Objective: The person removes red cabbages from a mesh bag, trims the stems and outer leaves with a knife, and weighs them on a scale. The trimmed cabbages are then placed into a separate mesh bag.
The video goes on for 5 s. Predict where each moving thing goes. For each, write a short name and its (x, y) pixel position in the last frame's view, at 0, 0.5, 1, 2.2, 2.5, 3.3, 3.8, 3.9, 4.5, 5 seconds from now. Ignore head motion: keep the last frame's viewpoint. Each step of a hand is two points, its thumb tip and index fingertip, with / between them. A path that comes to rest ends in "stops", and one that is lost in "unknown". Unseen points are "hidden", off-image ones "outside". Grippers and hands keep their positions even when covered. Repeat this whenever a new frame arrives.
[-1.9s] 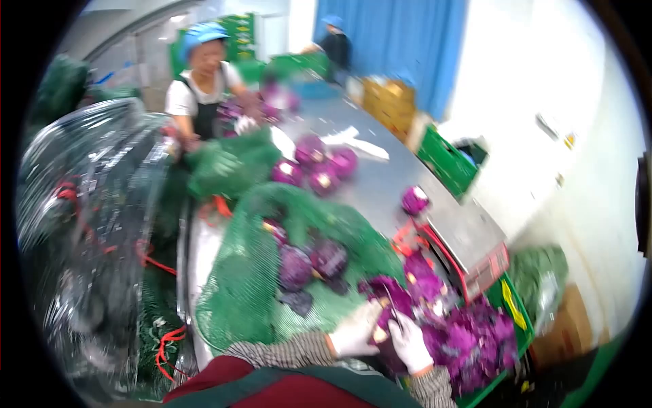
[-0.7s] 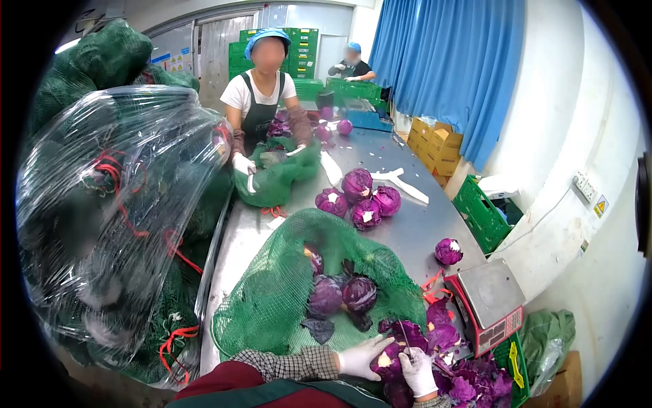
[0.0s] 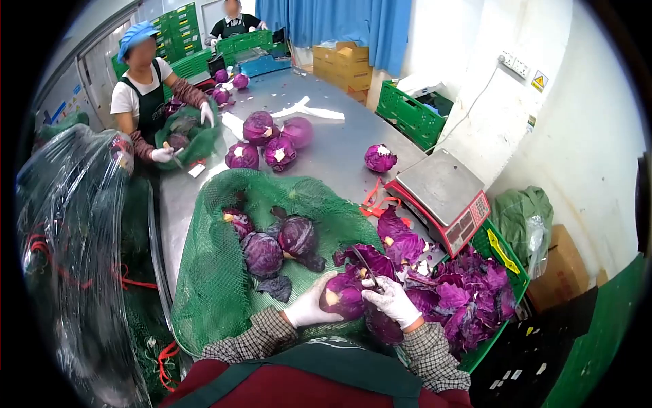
small trimming knife: (369, 271) (365, 273) (376, 270) (364, 278) (381, 264) (363, 262) (425, 285) (411, 284) (370, 265) (367, 272)
red cabbage: (344, 296) (348, 299) (352, 301) (345, 295) (345, 299) (335, 274) (329, 237) (331, 226) (325, 153) (334, 133)
left hand: (341, 319)/(334, 272) (343, 323)/(338, 275) (345, 324)/(344, 278) (342, 318)/(341, 271) (335, 311)/(342, 271) (308, 267)/(334, 256) (306, 230)/(345, 231) (301, 222)/(337, 220) (321, 141)/(308, 147) (296, 139)/(297, 155)
right hand: (362, 296)/(364, 284) (364, 297)/(365, 283) (371, 289)/(372, 287) (365, 300)/(365, 287) (383, 282)/(381, 276) (373, 282)/(372, 274) (409, 289)/(406, 280) (387, 301)/(383, 292) (357, 282)/(358, 274) (350, 288)/(350, 282)

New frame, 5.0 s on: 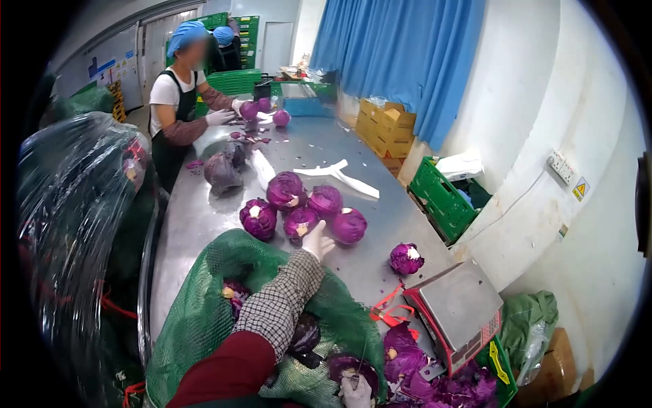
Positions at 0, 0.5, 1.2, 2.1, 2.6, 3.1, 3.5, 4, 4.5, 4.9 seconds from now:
small trimming knife: (360, 371) (362, 360) (364, 355) (359, 360) (376, 406) outside outside (385, 401) outside outside
red cabbage: (236, 296) (236, 296) (232, 296) (214, 300) (333, 405) (351, 399) (356, 398) (361, 396) (334, 400) (346, 400)
left hand: (323, 219)/(320, 232) (247, 350)/(232, 325) (239, 316)/(217, 273) (183, 294)/(202, 278) (345, 397)/(347, 379) outside/(348, 374) outside/(357, 371) outside/(361, 372) outside/(324, 374) outside/(350, 375)
right hand: (337, 381)/(339, 376) (345, 377)/(346, 374) (343, 373)/(349, 373) (344, 374)/(346, 371) outside/(370, 403) outside outside outside/(383, 405) outside outside

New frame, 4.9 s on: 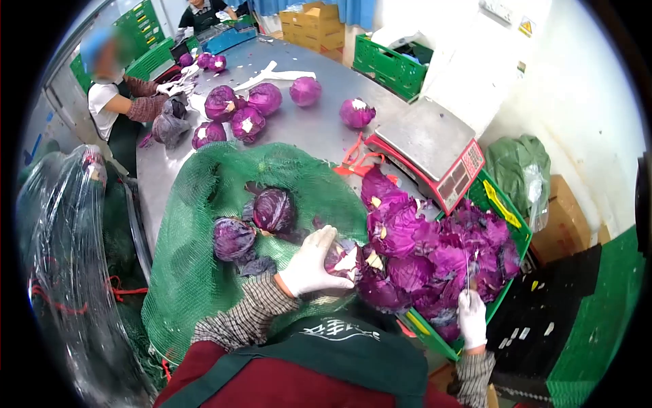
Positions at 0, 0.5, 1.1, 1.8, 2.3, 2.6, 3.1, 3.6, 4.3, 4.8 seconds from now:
small trimming knife: (468, 283) (364, 243) (365, 223) (404, 245) (351, 246) (349, 246) (360, 233) (451, 244) (342, 232) (445, 257)
red cabbage: (340, 261) (340, 265) (335, 264) (327, 274) (335, 260) (339, 262) (339, 262) (298, 260) (316, 253) (298, 251)
left hand: (347, 288)/(332, 230) (352, 284)/(328, 235) (347, 284)/(326, 237) (313, 289)/(318, 241) (347, 283)/(324, 233) (352, 285)/(330, 237) (353, 281)/(323, 236) (287, 268)/(285, 245) (323, 265)/(296, 234) (296, 242)/(293, 234)
right hand: (462, 291)/(464, 288) (370, 271)/(367, 259) (371, 248)/(371, 238) (413, 254)/(420, 234) (359, 278)/(358, 257) (356, 273)/(355, 251) (364, 252)/(364, 244) (445, 254)/(450, 248) (336, 261)/(340, 244) (429, 274)/(438, 255)

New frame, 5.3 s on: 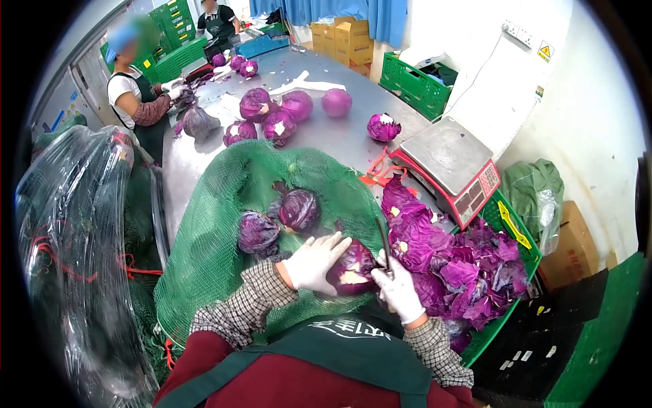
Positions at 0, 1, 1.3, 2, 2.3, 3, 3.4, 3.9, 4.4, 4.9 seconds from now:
small trimming knife: (386, 250) (371, 235) (369, 234) (497, 235) (414, 245) (455, 211) (366, 233) (422, 234) (378, 245) (371, 249)
red cabbage: (350, 268) (358, 255) (358, 255) (349, 259) (365, 261) (352, 264) (342, 264) (314, 267) (346, 259) (347, 265)
left hand: (331, 293)/(348, 238) (368, 279)/(350, 230) (367, 280)/(347, 230) (348, 291)/(330, 239) (363, 290)/(359, 237) (343, 299)/(336, 252) (342, 294)/(312, 244) (307, 270)/(306, 254) (348, 287)/(330, 234) (346, 294)/(329, 247)
right hand: (377, 271)/(383, 254) (374, 251)/(377, 227) (377, 255)/(380, 232) (484, 245)/(491, 240) (402, 264)/(416, 237) (441, 227)/(448, 217) (358, 254)/(363, 249) (418, 241)/(420, 242) (370, 268)/(381, 244) (379, 257)/(382, 247)

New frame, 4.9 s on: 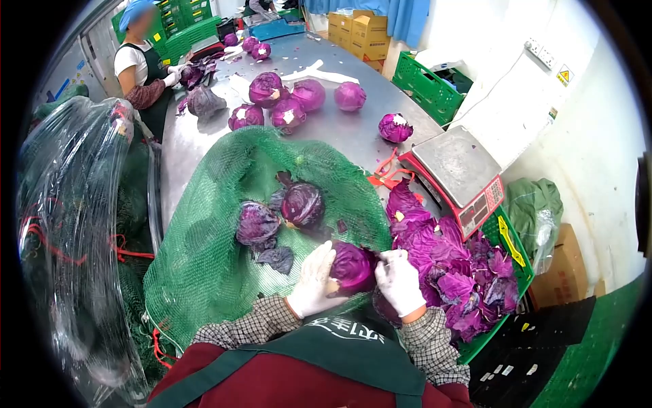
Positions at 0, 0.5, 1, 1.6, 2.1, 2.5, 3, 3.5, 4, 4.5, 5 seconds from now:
small trimming knife: (375, 254) (458, 252) (373, 242) (367, 247) (367, 262) (386, 250) (373, 235) (465, 273) (374, 244) (453, 263) (372, 239)
red cabbage: (348, 268) (326, 270) (328, 261) (340, 269) (345, 273) (354, 275) (323, 269) (351, 259) (352, 249) (343, 241) (339, 248)
left hand: (344, 297)/(333, 249) (323, 303)/(303, 249) (327, 293)/(302, 241) (340, 298)/(329, 237) (352, 297)/(336, 247) (353, 301)/(339, 255) (326, 299)/(297, 243) (349, 287)/(333, 232) (349, 278)/(339, 222) (340, 254)/(340, 222) (337, 270)/(322, 226)
right hand: (382, 263)/(386, 254) (445, 262)/(456, 248) (359, 265)/(362, 252) (365, 272)/(366, 255) (363, 282)/(360, 271) (383, 266)/(384, 253) (373, 269)/(377, 253) (465, 270)/(457, 275) (369, 261)/(371, 246) (439, 264)/(449, 253) (357, 264)/(365, 248)

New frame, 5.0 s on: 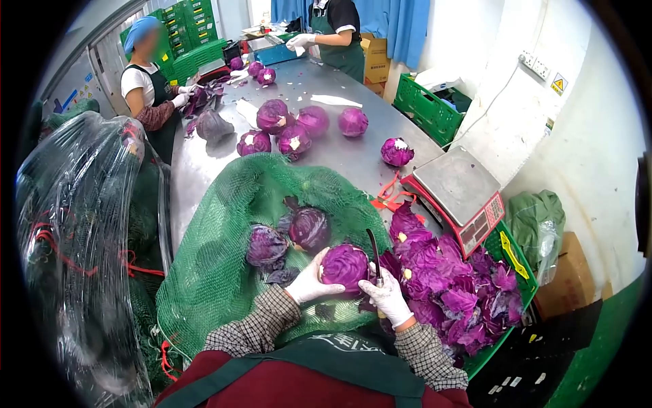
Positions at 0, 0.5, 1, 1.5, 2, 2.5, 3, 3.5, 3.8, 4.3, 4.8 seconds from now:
small trimming knife: (376, 259) (353, 288) (451, 248) (340, 275) (432, 267) (348, 274) (342, 291) (341, 292) (322, 285) (360, 280) (341, 281)
red cabbage: (344, 268) (331, 272) (330, 279) (337, 289) (321, 285) (324, 299) (315, 296) (317, 298) (327, 304) (318, 298) (320, 299)
left hand: (343, 289)/(328, 248) (336, 292)/(311, 247) (335, 302)/(324, 256) (340, 310)/(333, 266) (325, 312)/(310, 265) (317, 328)/(317, 284) (321, 319)/(295, 275) (323, 322)/(301, 276) (329, 328)/(313, 278) (320, 322)/(302, 275) (326, 320)/(303, 275)
right hand: (362, 283)/(369, 268) (350, 299)/(350, 294) (433, 277)/(448, 256) (346, 290)/(348, 281) (429, 276)/(430, 266) (341, 292)/(343, 277) (337, 305)/(337, 287) (337, 301)/(336, 289) (336, 300)/(333, 290) (353, 290)/(356, 274) (338, 310)/(347, 303)

